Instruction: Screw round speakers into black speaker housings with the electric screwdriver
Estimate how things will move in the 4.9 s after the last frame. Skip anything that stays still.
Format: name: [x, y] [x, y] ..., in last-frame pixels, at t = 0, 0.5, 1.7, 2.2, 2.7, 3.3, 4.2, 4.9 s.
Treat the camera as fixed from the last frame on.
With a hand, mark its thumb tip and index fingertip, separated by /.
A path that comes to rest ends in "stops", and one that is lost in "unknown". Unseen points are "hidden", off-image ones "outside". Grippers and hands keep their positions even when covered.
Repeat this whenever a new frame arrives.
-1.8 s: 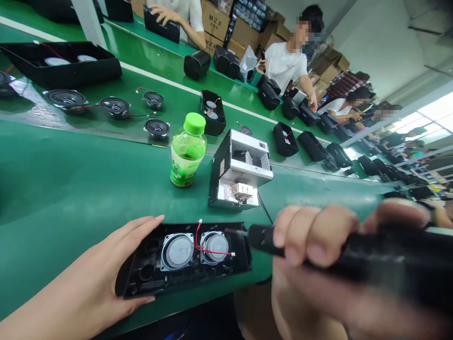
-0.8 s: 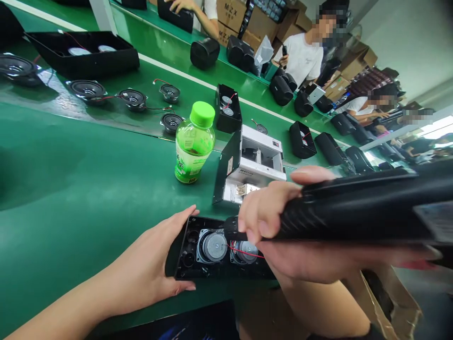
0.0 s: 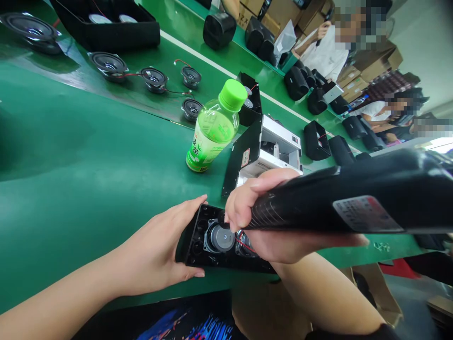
black electric screwdriver: [340, 198] [340, 206] outside hidden [320, 310] hidden [314, 311] [315, 305]
left hand: [197, 267]/[207, 197] [197, 263]/[207, 197] [189, 257]/[199, 197] [199, 270]/[207, 197] [201, 271]/[209, 197] stops

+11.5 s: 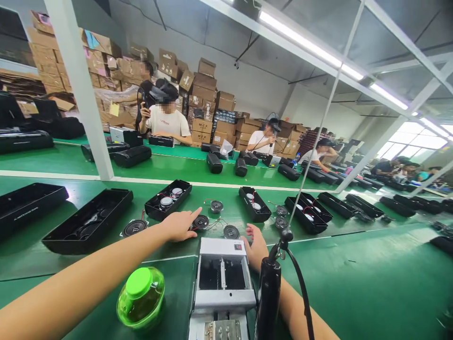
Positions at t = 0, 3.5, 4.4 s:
black speaker housing: [91, 220] outside outside
round speaker with wire: [200, 224] hidden outside

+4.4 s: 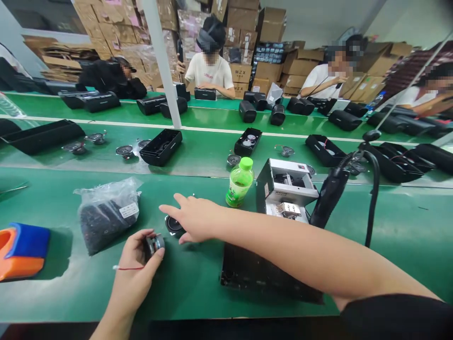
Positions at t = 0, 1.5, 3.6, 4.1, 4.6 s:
round speaker with wire: [153, 247] [153, 274] [249, 262] stops
round speaker with wire: [176, 224] [163, 232] [274, 270] stops
left hand: [157, 243]/[152, 229] [155, 282]/[165, 274] [239, 268]/[240, 257] unknown
right hand: [181, 240]/[165, 211] [155, 245]/[158, 233] [279, 284]/[273, 274] [286, 281]/[274, 278] [284, 278]/[274, 275]

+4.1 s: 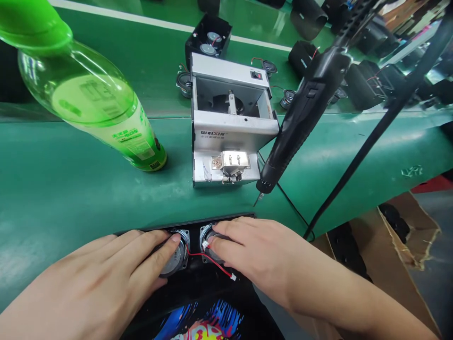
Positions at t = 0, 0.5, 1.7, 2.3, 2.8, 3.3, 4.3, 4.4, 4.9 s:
black electric screwdriver: [301, 121] [301, 121] [301, 121] [301, 121] [331, 138] [393, 144] hidden hidden hidden
black speaker housing: [195, 257] [195, 257] [195, 257] [193, 249] [181, 259] [176, 255] [195, 242] [194, 242] [177, 258]
round speaker with wire: [214, 245] [213, 243] [212, 242] [216, 240] [216, 241] [211, 242] [223, 235] [222, 235] [218, 241]
right hand: [224, 261]/[210, 258] [222, 254]/[212, 251] [221, 255]/[214, 256] [276, 194]/[277, 159] [336, 124]/[299, 134] [415, 129]/[340, 119] unknown

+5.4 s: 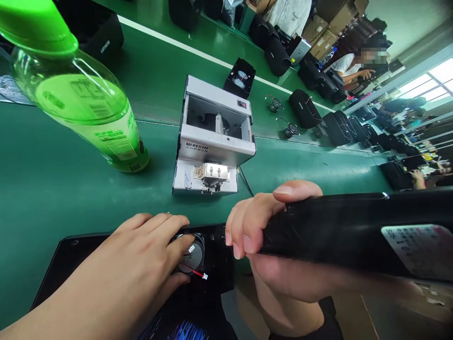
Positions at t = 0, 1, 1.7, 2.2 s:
black speaker housing: [142, 279] [150, 263] [159, 257] [146, 258]
left hand: [175, 254]/[189, 250] [171, 264]/[190, 248] [178, 263]/[195, 241] [175, 259]/[193, 243]

